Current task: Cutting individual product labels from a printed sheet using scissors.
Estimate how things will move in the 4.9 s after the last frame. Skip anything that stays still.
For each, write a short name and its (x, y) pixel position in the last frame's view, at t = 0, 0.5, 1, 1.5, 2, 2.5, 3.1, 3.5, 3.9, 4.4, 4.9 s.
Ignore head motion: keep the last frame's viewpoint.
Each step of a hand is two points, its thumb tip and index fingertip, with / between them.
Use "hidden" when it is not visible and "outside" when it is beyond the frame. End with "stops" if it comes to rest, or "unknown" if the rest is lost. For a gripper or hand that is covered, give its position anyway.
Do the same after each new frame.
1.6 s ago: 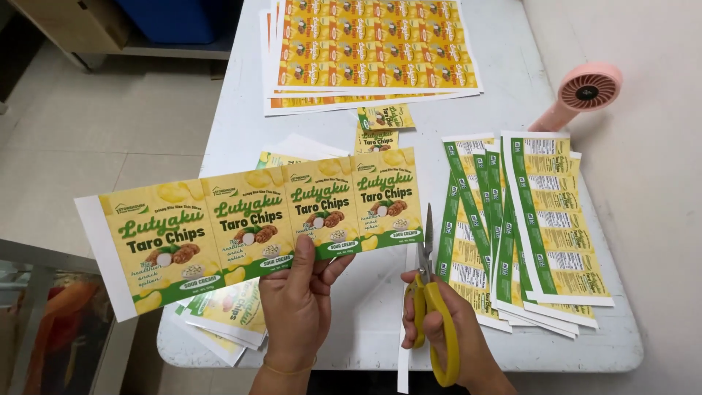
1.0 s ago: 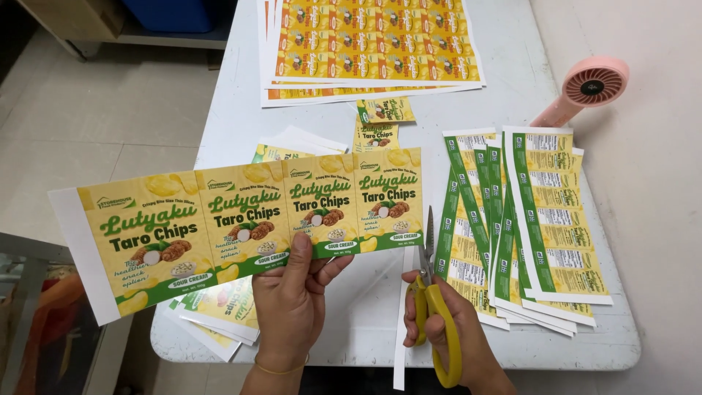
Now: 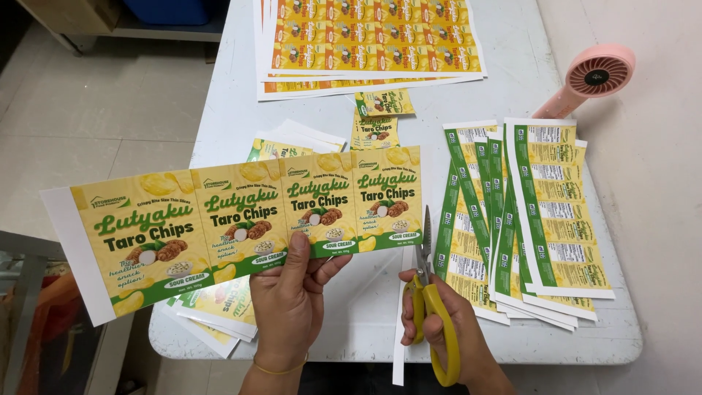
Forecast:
strip of taro chips labels: (244, 226) (240, 228) (237, 230) (236, 230) (234, 232) (231, 232) (230, 232) (231, 233) (231, 232) (234, 231) (248, 251)
left hand: (301, 238)/(321, 255) (298, 240)/(317, 254) (296, 243)/(314, 268) (296, 244)/(314, 266) (296, 245)/(310, 274) (296, 245)/(310, 270) (294, 246)/(310, 281) (295, 246)/(311, 276) (295, 245)/(312, 273) (299, 246)/(315, 265) (307, 260)/(318, 256)
right hand: (435, 321)/(398, 276) (434, 321)/(396, 278) (432, 322)/(395, 279) (432, 324)/(395, 280) (431, 325)/(394, 281) (432, 325)/(395, 279) (430, 326)/(394, 281) (423, 322)/(397, 281) (402, 319)/(398, 282) (411, 319)/(400, 283) (426, 317)/(400, 281)

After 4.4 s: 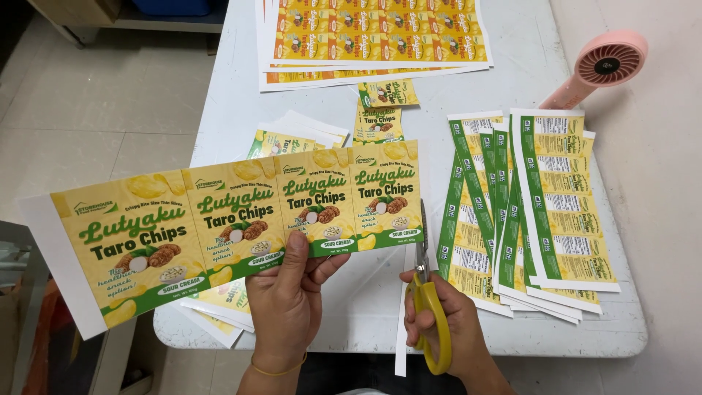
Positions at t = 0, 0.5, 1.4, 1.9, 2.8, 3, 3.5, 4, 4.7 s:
yellow-handled scissors: (424, 287) (429, 286) (434, 290) (435, 291) (440, 295) (438, 296) (425, 292) (394, 313) (382, 299)
strip of taro chips labels: (234, 225) (247, 244) (254, 252) (255, 256) (262, 269) (265, 269) (246, 248) (237, 200) (258, 202)
left hand: (299, 240)/(316, 259) (307, 254)/(318, 250) (312, 262)/(324, 259) (314, 267)/(328, 263) (317, 278)/(336, 286) (317, 277)/(335, 283) (296, 256)/(309, 283) (291, 214)/(308, 249) (306, 218)/(335, 238)
right hand: (412, 314)/(401, 278) (428, 311)/(401, 276) (419, 303)/(406, 275) (411, 300)/(406, 278) (410, 300)/(407, 280) (408, 299)/(405, 289) (468, 288)/(389, 296) (400, 336)/(366, 300) (388, 326)/(354, 287)

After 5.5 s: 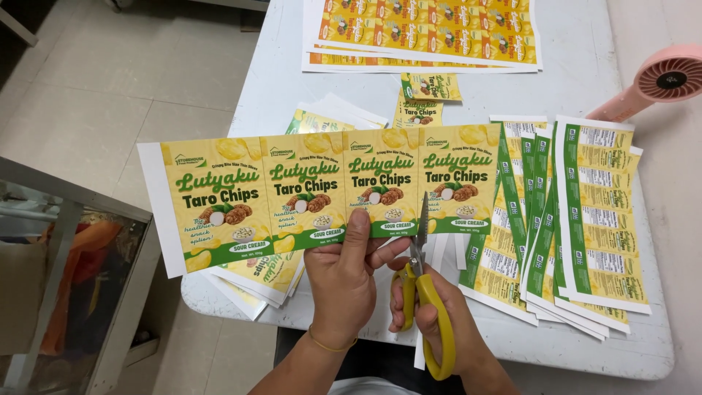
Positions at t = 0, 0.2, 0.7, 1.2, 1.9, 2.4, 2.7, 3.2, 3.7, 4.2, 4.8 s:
strip of taro chips labels: (321, 195) (320, 195) (319, 198) (319, 199) (321, 203) (321, 210) (323, 211) (332, 212) (338, 217) (341, 225) (338, 230)
left hand: (363, 213)/(383, 247) (360, 215)/(380, 249) (359, 216)/(377, 249) (359, 217)/(379, 246) (362, 222)/(376, 256) (365, 228)/(389, 263) (364, 228)/(379, 257) (370, 228)/(365, 278) (372, 235)/(375, 276) (375, 244)/(393, 272) (374, 249)/(391, 257)
right hand: (430, 311)/(386, 268) (428, 312)/(384, 268) (427, 314)/(385, 272) (422, 313)/(385, 276) (419, 316)/(385, 277) (420, 313)/(385, 277) (418, 314)/(387, 276) (421, 308)/(391, 277) (420, 303)/(395, 287) (426, 300)/(395, 282) (424, 298)/(396, 282)

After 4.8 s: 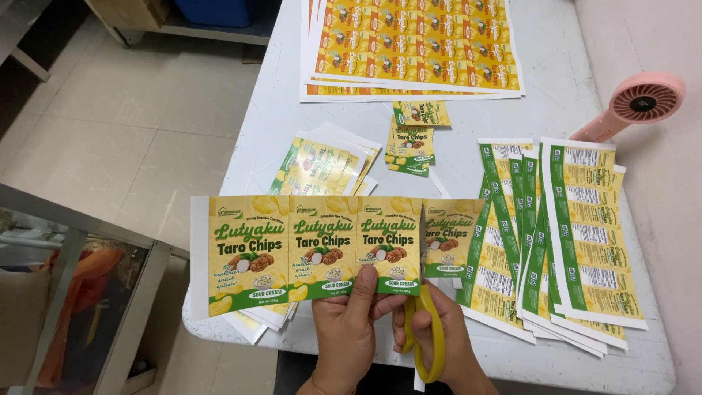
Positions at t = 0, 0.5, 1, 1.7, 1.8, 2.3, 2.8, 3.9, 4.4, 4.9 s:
yellow-handled scissors: (423, 301) (421, 288) (410, 217) (452, 210) (460, 211) (412, 313) (410, 299) stops
strip of taro chips labels: (335, 251) (327, 245) (319, 177) (339, 216) (343, 216) (330, 194) (352, 209) stops
single taro chips label: (449, 238) (442, 228) (425, 170) (429, 132) stops
left hand: (370, 270)/(387, 277) (369, 261)/(382, 263) (368, 191)/(366, 225) (343, 242)/(344, 229) (341, 239)/(345, 231) (340, 223)/(354, 222) (359, 238)/(376, 244) stops
right hand: (419, 317)/(393, 302) (410, 297)/(390, 280) (397, 210)/(389, 227) (414, 232)/(426, 225) (424, 233)/(432, 223) (425, 339)/(383, 304) (418, 326)/(380, 288) (413, 325)/(382, 291) (409, 325)/(382, 292) (405, 329)/(385, 293)

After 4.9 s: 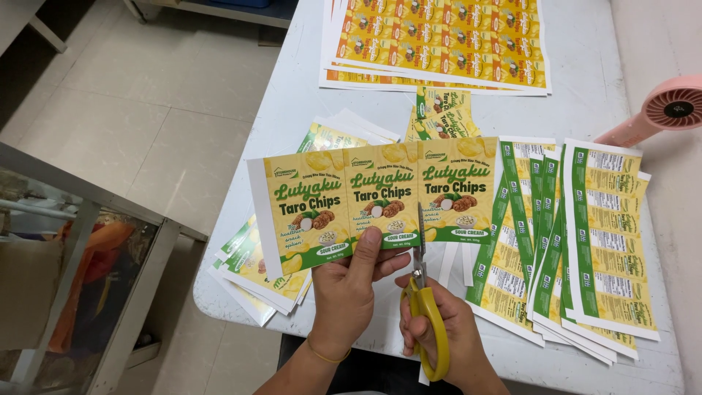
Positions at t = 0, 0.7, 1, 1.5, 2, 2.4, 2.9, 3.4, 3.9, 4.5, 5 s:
yellow-handled scissors: (421, 291) (428, 293) (427, 292) (436, 298) (436, 297) (436, 295) (436, 285) (431, 241) (433, 212) (445, 292) (431, 291)
strip of taro chips labels: (370, 202) (384, 221) (383, 221) (391, 235) (390, 236) (386, 237) (374, 235) (365, 197) (364, 192) (382, 165) (421, 182)
single taro chips label: hidden hidden hidden (483, 233) (482, 232) (478, 230) (472, 220) (455, 186) (488, 91) stops
left hand: (376, 232)/(390, 233) (385, 251)/(390, 244) (385, 250)/(388, 239) (389, 262)/(396, 246) (389, 263)/(395, 249) (390, 265)/(397, 252) (391, 261)/(401, 256) (390, 219)/(403, 220) (391, 214)/(396, 212) (368, 209)/(374, 201) (402, 225)/(412, 223)
right hand: (415, 320)/(395, 284) (429, 318)/(399, 285) (424, 321)/(401, 286) (438, 317)/(402, 285) (432, 317)/(403, 283) (435, 314)/(402, 281) (430, 300)/(408, 285) (427, 238)/(403, 249) (406, 227)/(409, 223) (463, 320)/(412, 281) (437, 316)/(400, 280)

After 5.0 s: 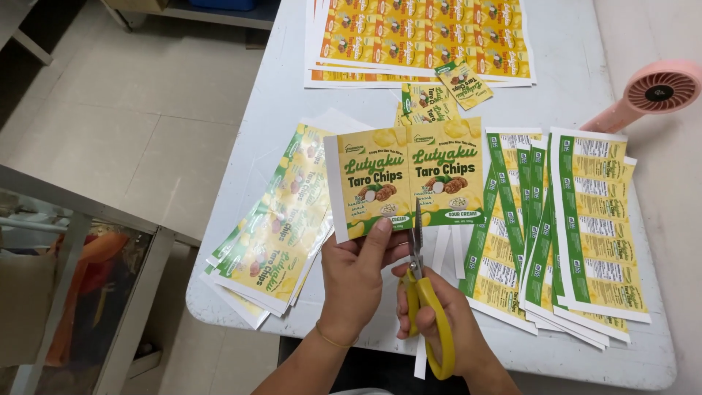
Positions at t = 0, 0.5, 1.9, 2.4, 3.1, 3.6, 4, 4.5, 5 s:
yellow-handled scissors: (420, 285) (418, 282) (420, 283) (425, 283) (431, 280) stops
strip of taro chips labels: (405, 178) (404, 180) (407, 184) (417, 201) (425, 213) (424, 215) (426, 215) (430, 224) (425, 227)
left hand: (388, 221)/(398, 219) (386, 225)/(396, 222) (390, 228)/(399, 225) (395, 240)/(400, 235) (400, 249)/(408, 249) (402, 253)/(407, 246) (403, 254)/(409, 249) (407, 260)/(415, 268) (403, 263)/(411, 261)

